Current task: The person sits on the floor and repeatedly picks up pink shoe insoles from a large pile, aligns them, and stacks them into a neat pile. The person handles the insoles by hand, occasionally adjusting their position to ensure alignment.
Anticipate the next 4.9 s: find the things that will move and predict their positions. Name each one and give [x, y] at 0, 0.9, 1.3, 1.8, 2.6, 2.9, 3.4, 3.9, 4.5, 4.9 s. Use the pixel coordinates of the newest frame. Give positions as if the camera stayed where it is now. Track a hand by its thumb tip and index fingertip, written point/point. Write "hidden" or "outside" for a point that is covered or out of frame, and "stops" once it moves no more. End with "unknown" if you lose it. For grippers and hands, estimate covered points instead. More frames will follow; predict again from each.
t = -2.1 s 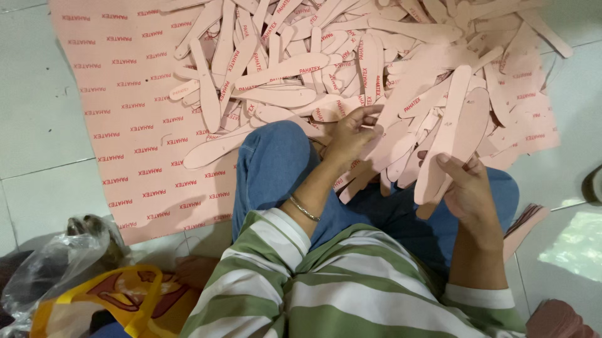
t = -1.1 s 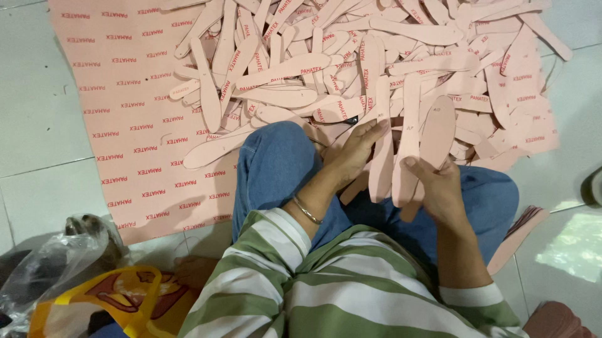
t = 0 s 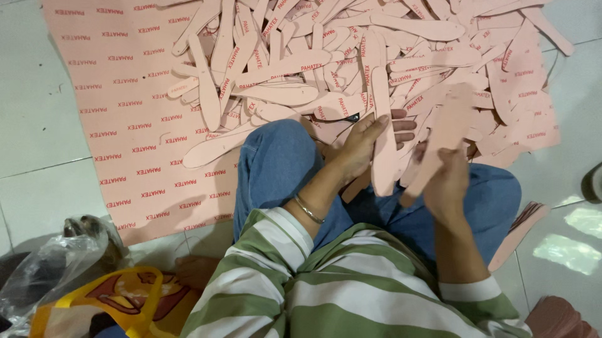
stack of pink insoles: [383, 131] [382, 140] [374, 132] [378, 129] [380, 124] [375, 122] [369, 117] [338, 100] [339, 97] [350, 109]
pink insole: [440, 143] [387, 149] [383, 141] [414, 166] [394, 138] [391, 131] [379, 122] [338, 100] [339, 97] [350, 109]
pink insole: hidden hidden hidden hidden [437, 131] [437, 131] [437, 131] [431, 142] [418, 119] [403, 124]
left hand: [386, 116]/[404, 115] [393, 122]/[403, 136] [379, 110]/[396, 112] [384, 110]/[402, 106] [388, 110]/[404, 117] [383, 107]/[401, 117] [366, 101]/[392, 103] [318, 83]/[342, 80] [318, 80]/[341, 78] [335, 83]/[357, 87]
right hand: [445, 150]/[437, 139] [388, 166]/[385, 153] [376, 170]/[390, 156] [417, 150]/[417, 134] [395, 157]/[398, 141] [393, 153]/[396, 138] [385, 155]/[389, 135] [422, 161]/[426, 151] [422, 143]/[424, 142] [439, 136]/[432, 129]

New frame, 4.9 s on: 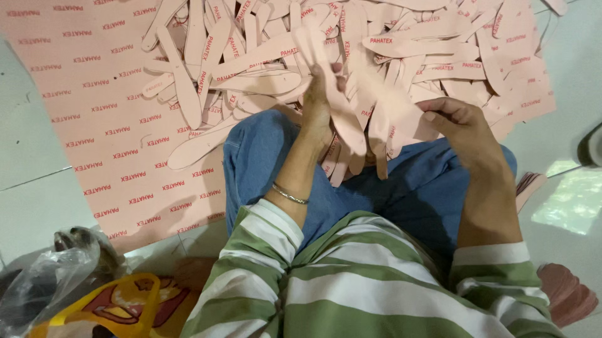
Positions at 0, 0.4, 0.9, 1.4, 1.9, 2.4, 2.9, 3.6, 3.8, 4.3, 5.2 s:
stack of pink insoles: [334, 94] [379, 120] [373, 110] [377, 100] [362, 111] [331, 94] [313, 87] [313, 89] [315, 89] [311, 86] [320, 94]
pink insole: [390, 105] [386, 151] [389, 136] [384, 136] [362, 112] [330, 94] hidden hidden hidden hidden hidden
left hand: [315, 67]/[339, 69] [400, 136]/[401, 130] [395, 123]/[395, 115] [389, 114]/[391, 118] [366, 96]/[367, 93] [319, 64]/[328, 71] [307, 65]/[311, 68] stops
right hand: [428, 115]/[421, 108] [415, 115]/[421, 82] [415, 108]/[419, 90] [421, 114]/[434, 87] [396, 141]/[402, 134] [395, 106]/[412, 85] [362, 102]/[373, 68] [377, 85]/[391, 45] [371, 118]/[394, 87] [347, 95]/[339, 66] [370, 93]/[398, 47]

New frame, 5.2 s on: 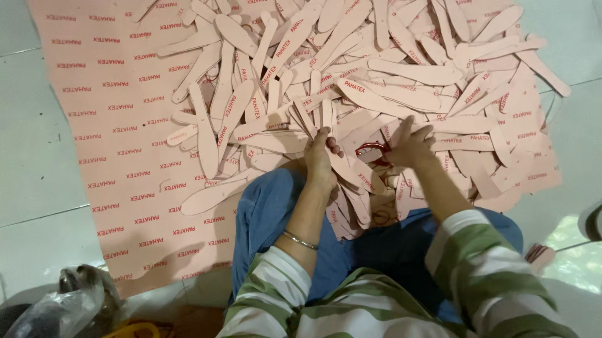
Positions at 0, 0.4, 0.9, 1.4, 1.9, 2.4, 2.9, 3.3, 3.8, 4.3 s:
stack of pink insoles: [334, 155] [334, 154] [332, 151] [337, 155] [336, 153] [331, 150] [329, 148] [300, 144] [302, 150] [332, 198]
bunch of loose pink insoles: hidden hidden hidden [422, 112] [419, 114] [427, 113] [506, 104] [412, 134] [410, 160] [410, 160]
left hand: [325, 130]/[328, 131] [325, 130]/[330, 132] [325, 130]/[330, 132] [328, 130]/[333, 132] [329, 132]/[334, 132] [326, 128]/[330, 130] [323, 126]/[326, 128] [296, 125]/[298, 130] [302, 132]/[302, 136] [320, 177]/[326, 173]
right hand: [382, 155]/[410, 115] [384, 160]/[406, 116] [382, 144]/[411, 98] [389, 136]/[405, 93] [390, 146]/[402, 95] [412, 122]/[406, 100] [511, 74]/[537, 32] [429, 136]/[452, 101] outside [359, 185]/[356, 153]

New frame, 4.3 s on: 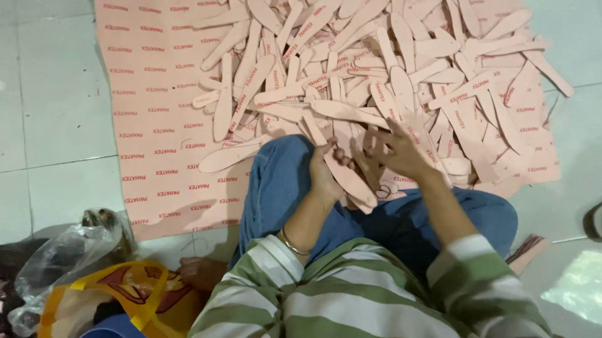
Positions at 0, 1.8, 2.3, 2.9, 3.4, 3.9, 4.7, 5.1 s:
stack of pink insoles: [339, 164] [308, 139] [245, 94] [169, 41] [188, 81] [246, 48] [287, 57] [289, 59]
pink insole: [353, 114] [452, 148] [539, 182] [375, 119] [326, 145] [321, 139] [321, 139] hidden
bunch of loose pink insoles: hidden hidden hidden hidden [267, 63] [267, 63] [299, 52] [295, 4]
left hand: [329, 144]/[335, 141] [329, 93]/[321, 81] unknown
right hand: [365, 150]/[364, 122] [436, 196]/[434, 181] [510, 213]/[512, 187] [421, 135]/[416, 117] [360, 137]/[356, 125] [353, 132]/[353, 121] [352, 130]/[351, 120] [360, 123]/[360, 109]

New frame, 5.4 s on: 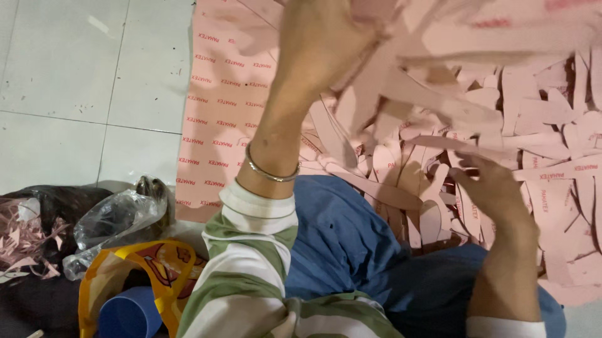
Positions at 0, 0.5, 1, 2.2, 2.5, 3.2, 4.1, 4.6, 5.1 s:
stack of pink insoles: [370, 90] [373, 96] [368, 114] [362, 92] [364, 91] [359, 95] [380, 113] [365, 100] [214, 96]
bunch of loose pink insoles: [404, 61] [416, 117] [416, 117] hidden hidden hidden hidden hidden hidden
pink insole: hidden hidden [462, 166] [459, 124] [426, 103] [417, 98] hidden hidden hidden
pink insole: hidden hidden hidden hidden hidden [475, 130] [474, 144] stops
pink insole with red lettering: hidden hidden hidden hidden hidden hidden [379, 134] [361, 163] [361, 163]
left hand: [384, 34]/[358, 10] [385, 118]/[372, 88] [361, 128]/[359, 121] [385, 117]/[381, 114] [378, 115]/[374, 110] [365, 114]/[362, 108] [398, 131]/[398, 124] [383, 117]/[382, 107] [264, 71]/[244, 66]
right hand: [455, 171]/[463, 156] [468, 174]/[480, 156] [430, 172]/[433, 153] [482, 137]/[462, 133] [456, 144]/[459, 128] [484, 148]/[493, 125] [415, 158]/[417, 146] [417, 154]/[421, 138] [409, 161]/[414, 135]

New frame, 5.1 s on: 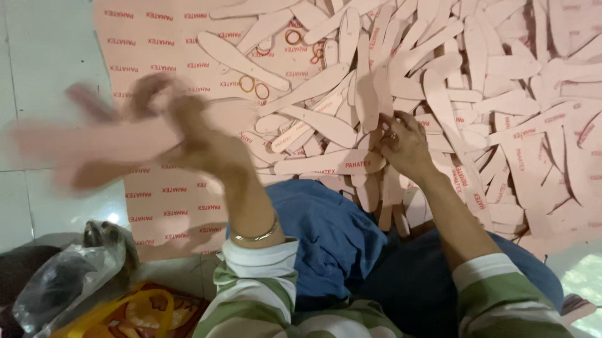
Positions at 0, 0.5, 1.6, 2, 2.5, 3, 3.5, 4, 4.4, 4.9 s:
stack of pink insoles: [132, 136] [307, 98] [309, 74] [316, 78] [348, 113] [363, 112] [386, 145] [342, 99] [338, 96] [322, 110]
pink insole: hidden hidden [374, 87] [399, 80] [408, 77] [412, 82] [443, 63] [389, 92] [381, 92] [388, 84]
left hand: [191, 89]/[162, 87] [324, 96]/[332, 80] [331, 86]/[326, 69] [330, 91]/[325, 78] [366, 123]/[361, 104] [373, 115]/[367, 108] [395, 152]/[395, 135] [373, 108]/[373, 103] [371, 106]/[370, 103] [338, 88]/[336, 83]
right hand: [382, 146]/[383, 117] [376, 149]/[371, 119] [372, 152]/[364, 121] [406, 114]/[405, 105] [423, 111]/[433, 92] [412, 110]/[412, 100] [420, 104]/[409, 90] [389, 126]/[381, 119] [384, 129]/[378, 120] [437, 100]/[437, 84]

